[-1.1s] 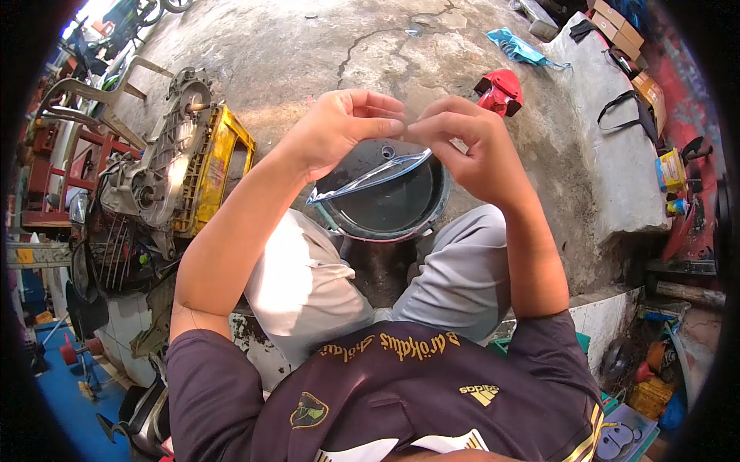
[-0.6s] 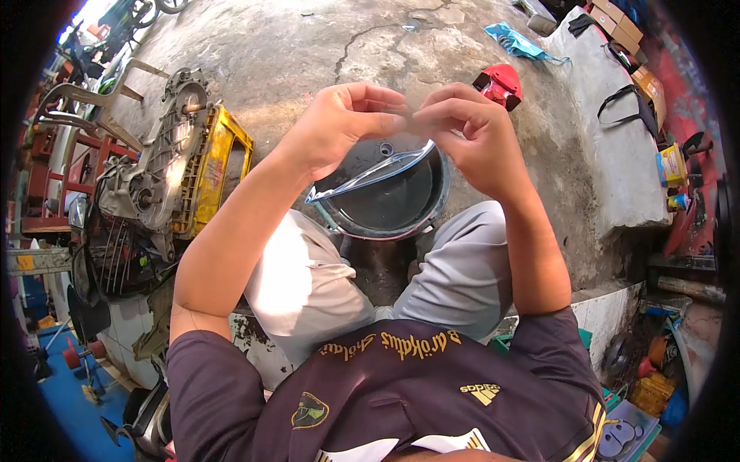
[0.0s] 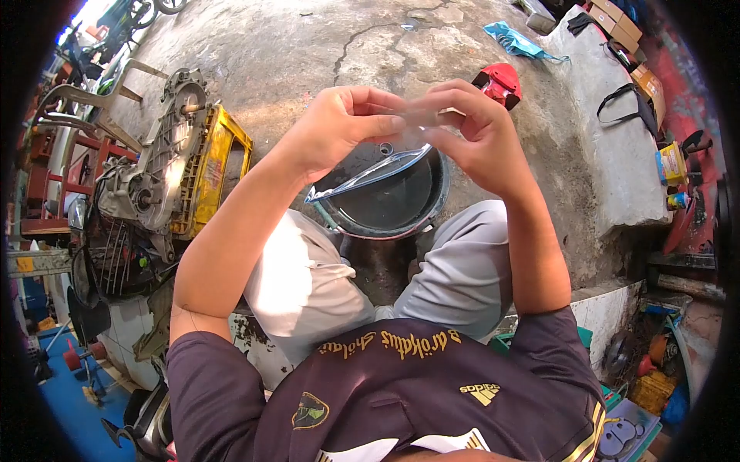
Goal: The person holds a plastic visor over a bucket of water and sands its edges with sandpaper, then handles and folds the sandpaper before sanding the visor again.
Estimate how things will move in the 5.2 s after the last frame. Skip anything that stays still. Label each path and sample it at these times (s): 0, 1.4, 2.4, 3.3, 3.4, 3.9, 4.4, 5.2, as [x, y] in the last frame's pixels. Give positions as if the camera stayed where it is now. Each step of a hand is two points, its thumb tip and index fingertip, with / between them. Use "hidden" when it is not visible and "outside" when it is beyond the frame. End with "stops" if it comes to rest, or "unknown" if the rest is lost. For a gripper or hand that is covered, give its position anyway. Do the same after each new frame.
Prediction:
small dark gray sandpaper piece: [416, 119] [424, 97] [415, 103] [412, 102] [412, 102] [406, 102] [416, 100] [425, 90]
left hand: [402, 123]/[406, 108] [414, 114]/[415, 106] [407, 110]/[410, 104] [401, 101]/[409, 100] [402, 101]/[410, 102] [406, 101]/[411, 102] [406, 118]/[399, 101] [410, 114]/[401, 100]
right hand: [423, 129]/[413, 109] [426, 99]/[426, 74] [409, 139]/[415, 57] [403, 138]/[413, 71] [404, 133]/[414, 70] [402, 135]/[408, 71] [423, 102]/[420, 89] [428, 94]/[432, 63]

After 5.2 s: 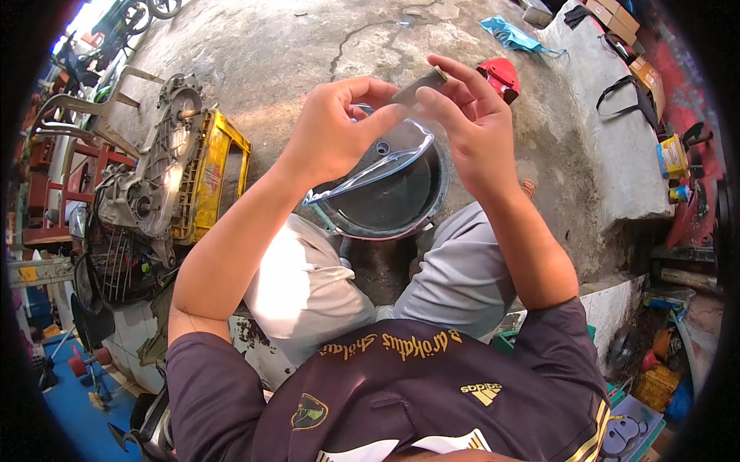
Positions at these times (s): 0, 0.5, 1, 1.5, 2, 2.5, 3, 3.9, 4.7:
small dark gray sandpaper piece: [417, 89] [419, 86] [408, 98] [414, 99] [408, 93] [416, 79] [421, 81] [441, 132] [439, 135]
left hand: [403, 114]/[394, 100] [396, 96]/[398, 93] [390, 98]/[383, 100] [398, 103]/[392, 108] [393, 104]/[390, 92] [400, 93]/[396, 77] [401, 103]/[394, 86] [383, 157]/[376, 123] [384, 164]/[395, 120]
right hand: [419, 94]/[423, 61] [428, 96]/[437, 71] [416, 112]/[419, 79] [415, 116]/[417, 94] [414, 111]/[414, 88] [430, 91]/[424, 68] [434, 86]/[428, 69] [436, 138]/[439, 124] [430, 141]/[433, 133]

